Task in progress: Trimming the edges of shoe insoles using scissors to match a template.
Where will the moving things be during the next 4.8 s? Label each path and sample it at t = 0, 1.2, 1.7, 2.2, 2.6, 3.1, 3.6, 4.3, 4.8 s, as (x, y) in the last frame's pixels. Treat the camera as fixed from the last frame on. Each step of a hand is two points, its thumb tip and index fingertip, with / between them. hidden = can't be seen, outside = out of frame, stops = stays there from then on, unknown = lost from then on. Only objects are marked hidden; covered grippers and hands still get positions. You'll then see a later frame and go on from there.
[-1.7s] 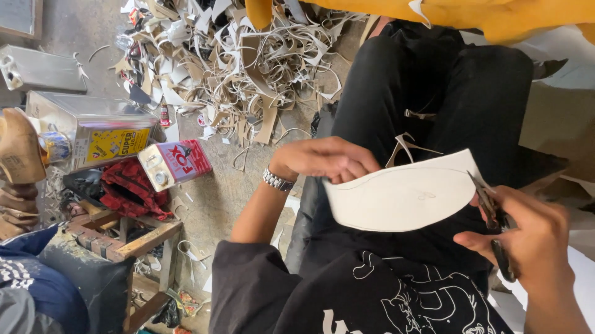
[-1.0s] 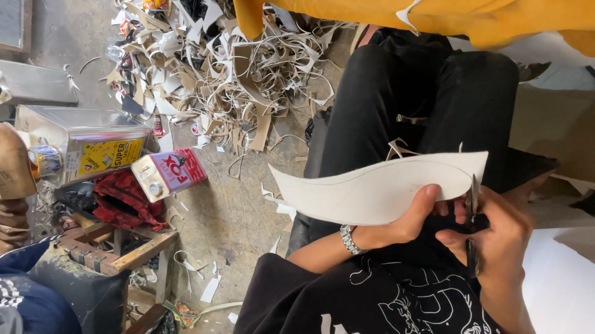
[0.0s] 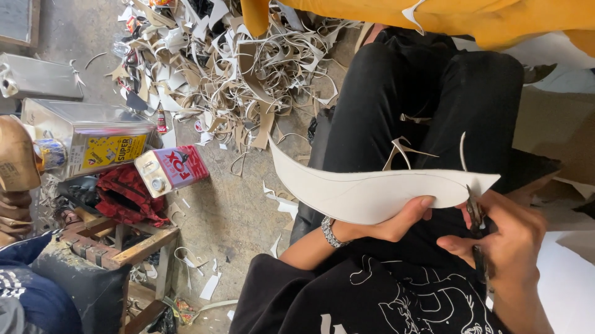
white shoe insole: (377, 195) (368, 171) (368, 164) (392, 156) (365, 150) (378, 141) (391, 140) (399, 140) (405, 145)
black-handled scissors: (478, 230) (489, 227) (489, 224) (491, 223) (486, 223) (488, 218) (488, 217) (481, 215) (478, 213)
left hand: (417, 187)/(417, 188) (399, 193)/(420, 195) (398, 193)/(421, 195) (415, 187)/(419, 167) (406, 178)/(412, 177) (418, 181)/(413, 174) (423, 186)/(428, 169) (422, 179)/(390, 202) (429, 184)/(386, 207)
right hand: (438, 242)/(464, 218) (443, 248)/(475, 208) (442, 244)/(490, 217) (445, 243)/(487, 219) (446, 245)/(490, 220) (443, 241)/(491, 216) (443, 237)/(491, 221) (435, 235)/(476, 210) (435, 236)/(471, 208)

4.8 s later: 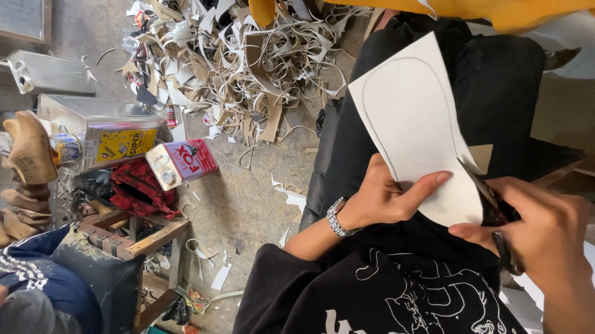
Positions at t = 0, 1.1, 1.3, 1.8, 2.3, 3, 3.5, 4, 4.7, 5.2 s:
white shoe insole: (418, 135) (432, 137) (442, 130) (439, 143) (449, 144) (455, 148) (458, 155) (471, 157) (451, 168) (448, 182)
black-handled scissors: (494, 206) (487, 207) (486, 205) (480, 211) (480, 208) (487, 201) (489, 200) (493, 197) (492, 204) (497, 211)
left hand: (443, 176)/(398, 200) (456, 180)/(415, 196) (439, 171)/(420, 181) (433, 159)/(432, 170) (444, 164)/(431, 188) (449, 172)/(437, 194) (449, 174)/(426, 199) (472, 145)/(437, 180) (464, 162)/(461, 153) (464, 177)/(459, 174)
right hand: (448, 230)/(487, 201) (443, 228)/(478, 193) (446, 230)/(478, 198) (437, 223)/(470, 199) (440, 218)/(473, 202) (445, 213)/(478, 193) (448, 214)/(482, 196) (452, 213)/(485, 196) (444, 222)/(484, 201) (448, 232)/(486, 199)

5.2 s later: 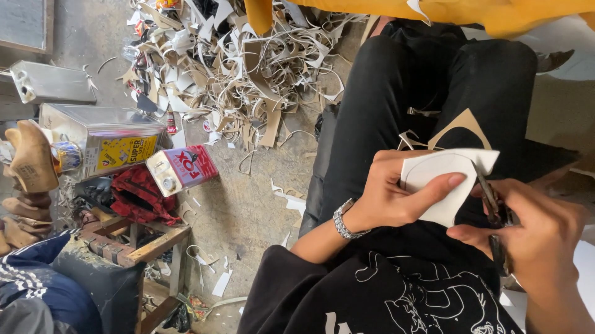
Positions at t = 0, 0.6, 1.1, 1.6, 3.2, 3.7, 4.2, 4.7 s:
white shoe insole: (444, 186) (429, 200) (423, 207) (407, 210) (387, 197) (383, 195) (375, 190) (366, 168)
black-handled scissors: (494, 213) (498, 212) (501, 214) (505, 210) (489, 216) (496, 221) (497, 218) (501, 218)
left hand: (459, 180)/(454, 177) (453, 194)/(429, 203) (451, 201)/(448, 202) (443, 206)/(441, 203) (463, 184)/(460, 199) (460, 195)/(444, 214) (455, 201)/(438, 210) (441, 207)/(454, 190)
right hand: (446, 235)/(483, 202) (449, 233)/(491, 209) (454, 237)/(505, 221) (456, 235)/(514, 220) (447, 240)/(474, 194) (452, 244)/(483, 199) (452, 250)/(494, 207) (454, 244)/(527, 234)

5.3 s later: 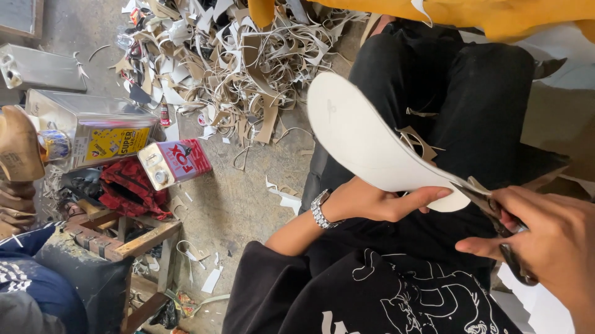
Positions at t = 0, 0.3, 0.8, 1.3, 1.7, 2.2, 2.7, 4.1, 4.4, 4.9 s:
white shoe insole: (377, 153) (382, 148) (383, 151) (392, 147) (397, 149) (393, 137) (391, 140) (409, 144) (412, 145) (415, 147)
black-handled scissors: (499, 219) (495, 216) (488, 215) (490, 217) (486, 215) (465, 225) (457, 223) (457, 214) (460, 212) (461, 211)
left hand: (437, 202)/(446, 196) (443, 199)/(439, 203) (435, 183)/(430, 192) (434, 181)/(438, 174) (440, 187)/(445, 173) (414, 159)/(389, 190) (413, 158)/(386, 191) (432, 173)/(405, 198) (435, 178)/(407, 201) (437, 179)/(407, 202)
right hand: (452, 243)/(506, 225) (449, 241)/(497, 219) (445, 243)/(481, 211) (442, 235)/(506, 230) (436, 237)/(501, 229) (434, 233)/(445, 202) (426, 233)/(453, 229) (426, 236)/(452, 221) (429, 234)/(451, 211) (432, 233)/(454, 213)

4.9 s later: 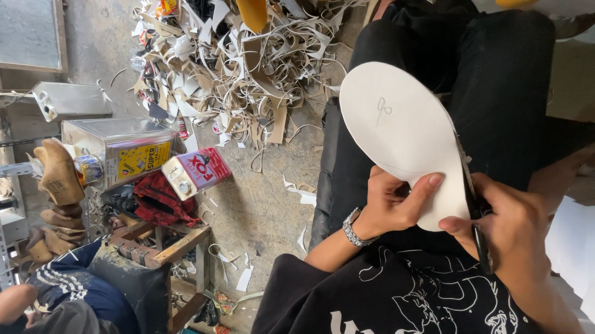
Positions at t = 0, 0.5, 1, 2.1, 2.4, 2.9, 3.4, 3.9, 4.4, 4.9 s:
white shoe insole: (412, 141) (418, 145) (423, 144) (425, 152) (430, 154) (401, 117) outside outside outside hidden
black-handled scissors: (473, 202) (476, 199) (482, 198) (485, 196) (488, 193) (479, 163) (467, 154) (472, 152) (518, 154) (548, 157)
bunch of insole trimmings: (433, 128) (433, 128) (433, 128) (433, 128) (433, 128) (433, 128) (433, 128) (433, 128) (430, 194) (347, 140)
left hand: (437, 174)/(409, 200) (440, 179)/(419, 203) (424, 182)/(416, 183) (432, 156)/(423, 168) (439, 158)/(424, 177) (424, 117)/(418, 132) outside outside (455, 201)/(469, 133) (338, 117)/(340, 115)
right hand: (441, 229)/(467, 204) (441, 224)/(469, 199) (443, 223)/(486, 217) (440, 220)/(482, 195) (445, 219)/(485, 189) (485, 169)/(445, 154) (469, 146)/(452, 124) (477, 144)/(453, 127) (540, 151)/(496, 132) (576, 148)/(531, 133)

